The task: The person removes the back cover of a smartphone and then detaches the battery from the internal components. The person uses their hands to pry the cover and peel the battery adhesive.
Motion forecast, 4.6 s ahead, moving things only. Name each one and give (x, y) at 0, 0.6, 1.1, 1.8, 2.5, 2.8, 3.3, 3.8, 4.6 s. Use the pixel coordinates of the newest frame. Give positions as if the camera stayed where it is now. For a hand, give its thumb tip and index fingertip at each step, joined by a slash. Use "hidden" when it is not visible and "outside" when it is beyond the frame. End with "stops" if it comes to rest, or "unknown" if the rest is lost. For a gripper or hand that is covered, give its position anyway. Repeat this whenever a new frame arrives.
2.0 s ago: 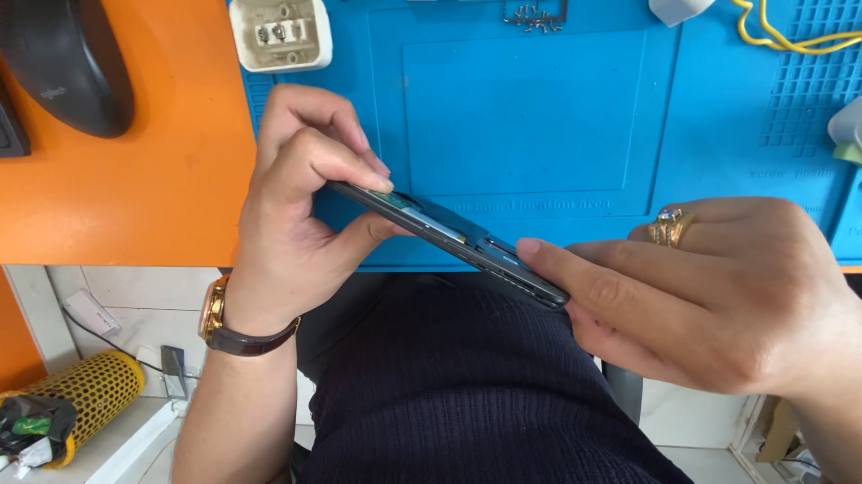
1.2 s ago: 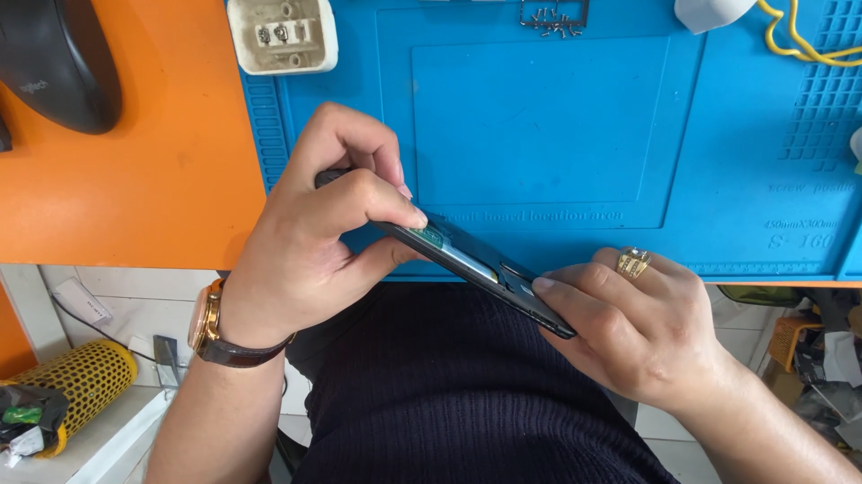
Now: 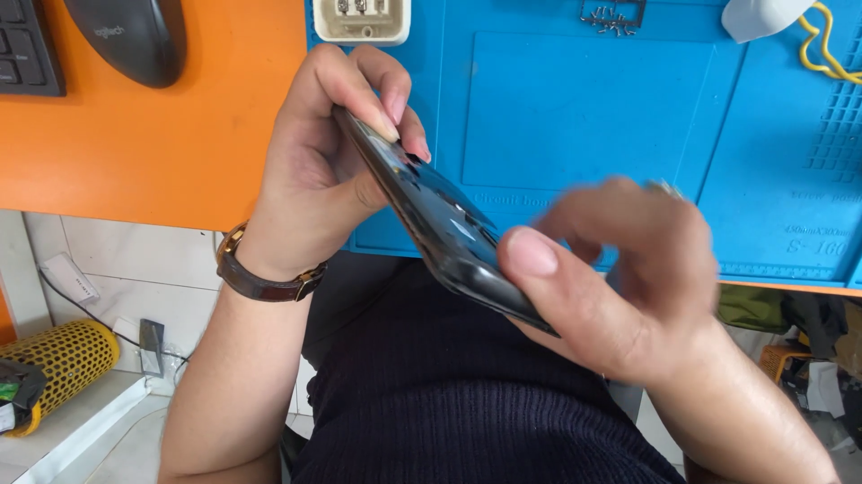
black smartphone with exposed battery: (428, 208) (276, 136) (302, 175) (443, 219) (484, 222) (490, 215) (494, 236) (497, 220) (515, 230)
left hand: (393, 178)/(375, 126) (315, 95)/(318, 98) (323, 128)/(338, 113) (407, 174)/(375, 132) (448, 201)/(425, 155) (441, 197)/(438, 205) (454, 251)/(449, 270) (432, 230)/(431, 233) (473, 270)/(462, 279)
right hand: (510, 243)/(528, 250) (435, 163)/(459, 63) (462, 160)/(478, 119) (585, 289)/(551, 275) (634, 268)/(585, 247) (669, 225)/(621, 203) (624, 272)/(606, 225) (642, 244)/(620, 195) (647, 255)/(654, 237)

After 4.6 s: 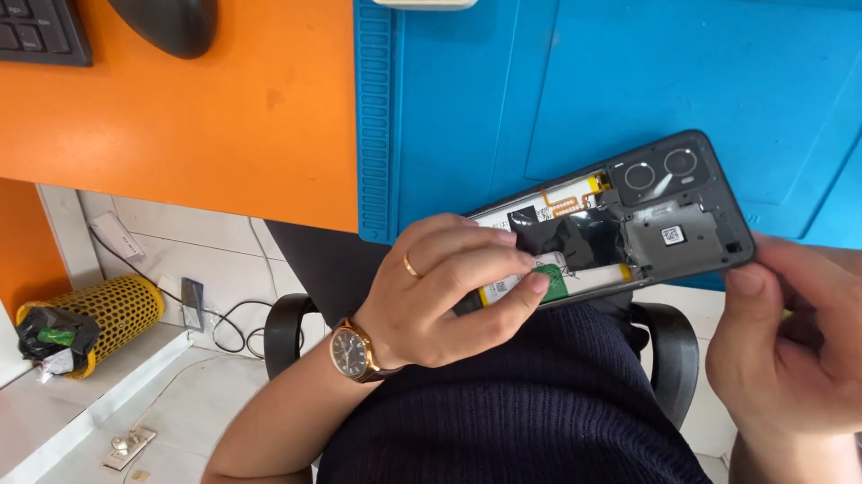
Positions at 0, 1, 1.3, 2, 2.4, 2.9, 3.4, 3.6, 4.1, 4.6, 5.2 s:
black smartphone with exposed battery: (590, 229) (609, 209) (600, 213) (600, 225) (593, 227) (588, 233) (587, 229) (589, 233) (587, 237) (601, 228) (595, 234)
left hand: (541, 274)/(530, 287) (540, 282)/(520, 264) (527, 265)/(529, 246) (558, 341)/(519, 331) (556, 350)/(540, 311) (543, 306)/(546, 293) (548, 294)/(559, 264) (547, 291)/(553, 278) (543, 331)/(542, 305) (551, 303)/(544, 300) (552, 329)/(551, 313)
right hand: (750, 267)/(759, 244) (736, 285)/(753, 204) (745, 357)/(687, 238) (710, 380)/(685, 265) (710, 393)/(673, 262) (728, 408)/(675, 264) (688, 415)/(677, 260) (676, 415)/(677, 262) (690, 428)/(671, 274) (741, 426)/(699, 264) (698, 419)/(665, 265)

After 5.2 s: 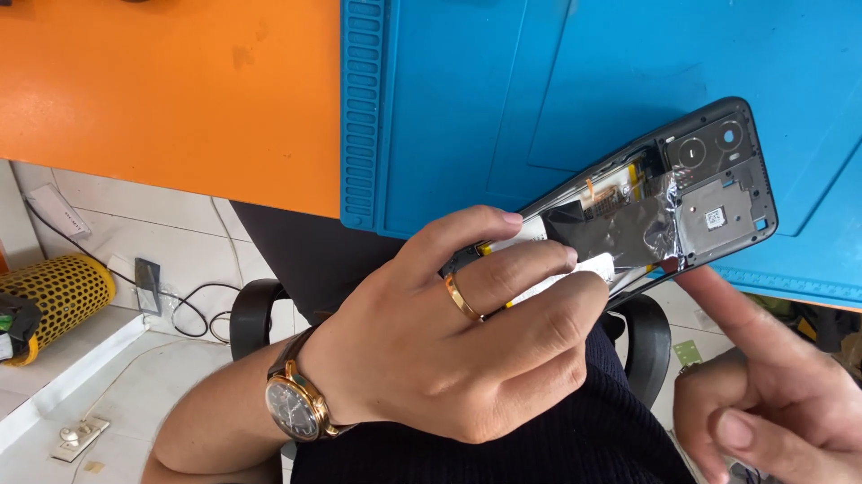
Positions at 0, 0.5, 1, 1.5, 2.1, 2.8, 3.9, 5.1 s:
black smartphone with exposed battery: (624, 222) (611, 228) (605, 225) (594, 213) (604, 194) (592, 190) stops
left hand: (587, 330)/(582, 310) (575, 301)/(549, 326) (566, 295)/(543, 313) (537, 259)/(541, 266) (618, 249)/(660, 169) (580, 238)/(682, 130) (582, 218)/(680, 141) (580, 214)/(681, 144)
right hand: (728, 422)/(683, 256) (793, 391)/(681, 269) (778, 363)/(685, 268) (778, 363)/(705, 262) (751, 344)/(711, 247) (672, 329)/(666, 206) (698, 317)/(704, 231) (642, 330)/(638, 213)

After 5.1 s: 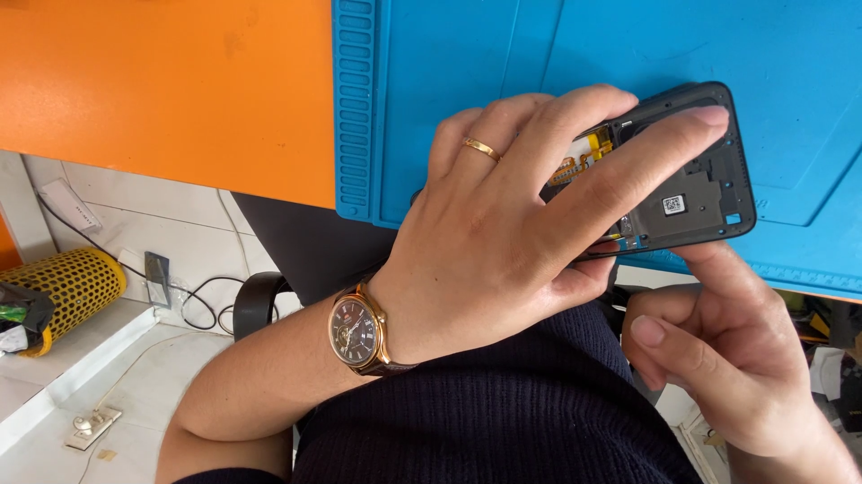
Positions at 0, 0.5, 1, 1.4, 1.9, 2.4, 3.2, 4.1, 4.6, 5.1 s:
black smartphone with exposed battery: (599, 184) (593, 185) (587, 181) (573, 175) (575, 190) (583, 191) (572, 182) (550, 180) (540, 178) (525, 185)
left hand: (585, 207)/(687, 135) (583, 208)/(686, 135) (594, 218)/(676, 132) (614, 303)/(630, 141) (542, 293)/(526, 176) (531, 242)/(520, 180) (507, 202)/(519, 181) (488, 272)/(503, 193) (510, 247)/(508, 219) (505, 243)/(487, 215)
right hand: (647, 325)/(644, 206) (656, 318)/(630, 216) (729, 309)/(730, 256) (637, 256)/(681, 221) (714, 175)/(795, 81) (736, 179)/(733, 123) (627, 186)/(614, 129) (543, 221)/(556, 208) (533, 216)/(574, 235) (483, 240)/(530, 236)

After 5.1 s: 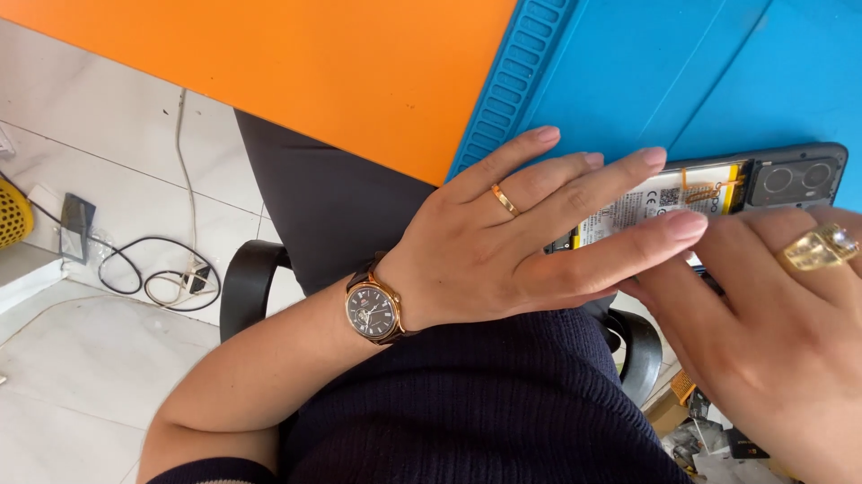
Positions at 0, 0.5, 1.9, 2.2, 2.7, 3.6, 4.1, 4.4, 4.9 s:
black smartphone with exposed battery: (690, 204) (684, 207) (517, 392) (521, 395) (535, 404) (531, 417) (523, 412) (523, 410) (527, 402)
left hand: (651, 256)/(681, 227) (628, 227)/(658, 192) (539, 425)/(559, 312) (550, 395)/(559, 319) (543, 446)/(548, 337) (538, 452)/(556, 362) (534, 447)/(548, 357) (531, 444)/(547, 353) (534, 445)/(550, 346)
right hand: (612, 250)/(654, 253) (618, 270)/(656, 294) (524, 416)/(547, 423) (531, 408)/(543, 429) (555, 431)/(549, 456) (554, 436)/(554, 463) (547, 428)/(544, 464) (547, 426)/(545, 462) (553, 422)/(556, 457)

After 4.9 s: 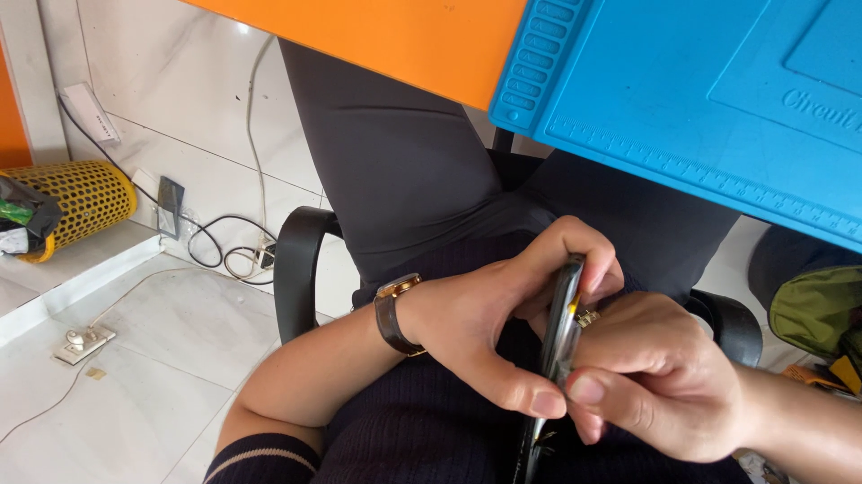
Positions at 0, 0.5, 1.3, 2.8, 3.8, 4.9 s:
black smartphone with exposed battery: (552, 363) (564, 366) (558, 358) (565, 373) (572, 372) (560, 370)
left hand: (557, 412)/(584, 300) (567, 447)/(622, 286) (558, 413)/(609, 284) (566, 454)/(597, 278) (561, 474)/(603, 286) (575, 446)/(611, 293)
right hand: (580, 385)/(588, 432) (569, 392)/(618, 428) (579, 365)/(616, 428) (576, 414)/(579, 416) (582, 444)/(615, 459) (581, 395)/(586, 405)

